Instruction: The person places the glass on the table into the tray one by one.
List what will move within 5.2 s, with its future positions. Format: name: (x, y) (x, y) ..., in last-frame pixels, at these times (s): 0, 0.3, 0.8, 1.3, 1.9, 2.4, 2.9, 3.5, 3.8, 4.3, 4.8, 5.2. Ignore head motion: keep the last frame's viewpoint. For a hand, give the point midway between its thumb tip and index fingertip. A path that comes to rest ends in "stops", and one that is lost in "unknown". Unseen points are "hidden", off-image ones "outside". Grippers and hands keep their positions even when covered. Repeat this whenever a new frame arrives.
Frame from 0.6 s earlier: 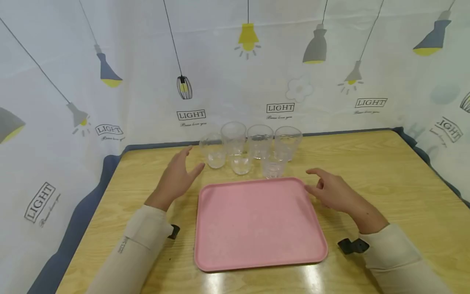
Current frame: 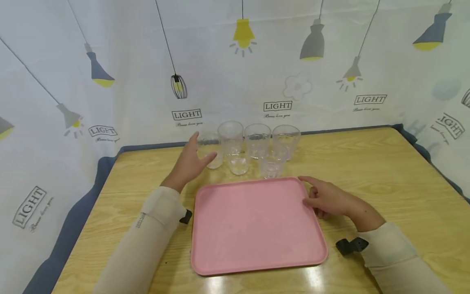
clear glass cup: (211, 151) (211, 151) (211, 152) (203, 153) (202, 171) (206, 185) (209, 188) (211, 189) (211, 189) (214, 192) stops
left hand: (209, 141) (211, 141) (211, 143) (204, 147) (203, 164) (207, 177) (210, 181) (212, 182) (212, 180) (223, 155) (232, 147) (234, 146)

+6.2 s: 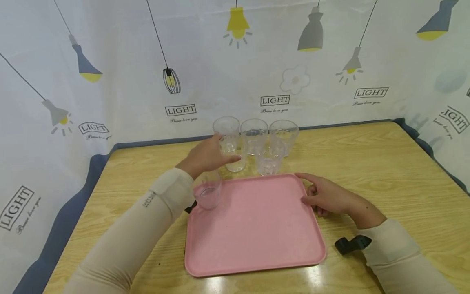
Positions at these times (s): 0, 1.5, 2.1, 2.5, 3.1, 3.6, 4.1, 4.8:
clear glass cup: (234, 156) (228, 142) (221, 153) (218, 169) (210, 195) (208, 210) (205, 223) (204, 225)
left hand: (233, 146) (229, 137) (221, 149) (218, 168) (210, 195) (209, 207) (206, 214) (204, 218)

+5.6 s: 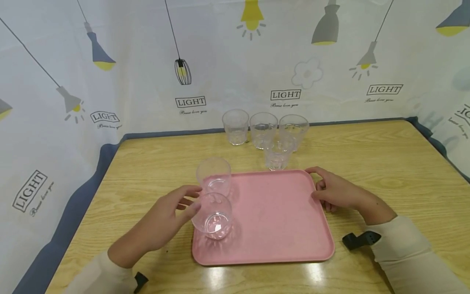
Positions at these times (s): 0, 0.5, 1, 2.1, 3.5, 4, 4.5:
left hand: (205, 192) (202, 167) (209, 143) (222, 126) (235, 122) (234, 124) (230, 126)

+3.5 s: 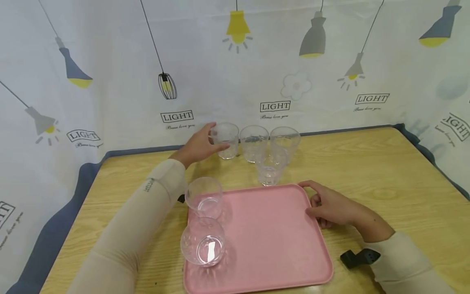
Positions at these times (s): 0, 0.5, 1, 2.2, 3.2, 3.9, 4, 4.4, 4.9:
clear glass cup: (226, 140) (224, 141) (221, 143) (222, 151) (239, 180) (245, 191) stops
left hand: (224, 134) (223, 136) (220, 138) (221, 145) (237, 172) (243, 186) (243, 187) (243, 188) (237, 166)

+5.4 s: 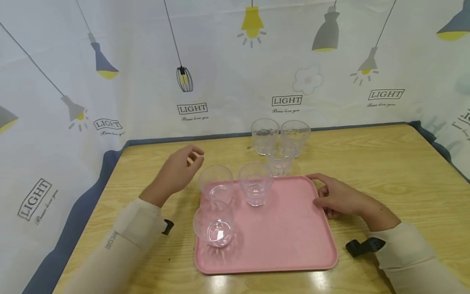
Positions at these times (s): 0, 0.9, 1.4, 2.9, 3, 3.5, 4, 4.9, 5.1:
left hand: (207, 156) (211, 185) (214, 180) (210, 186) stops
right hand: (305, 187) (304, 186) (308, 173) (283, 151) (283, 151) (282, 152) (286, 149) (284, 146) (281, 154)

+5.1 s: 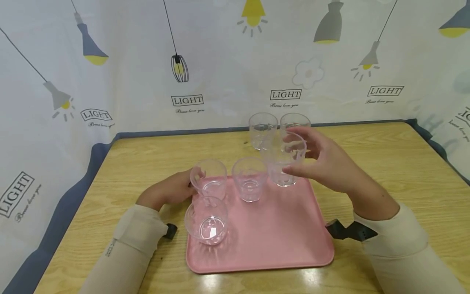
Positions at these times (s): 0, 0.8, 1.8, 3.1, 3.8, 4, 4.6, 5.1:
clear glass cup: (285, 158) (272, 181) (261, 204) (256, 217) stops
right hand: (282, 148) (273, 173) (257, 194) (250, 212) (249, 213) (250, 214) (249, 212) (252, 202)

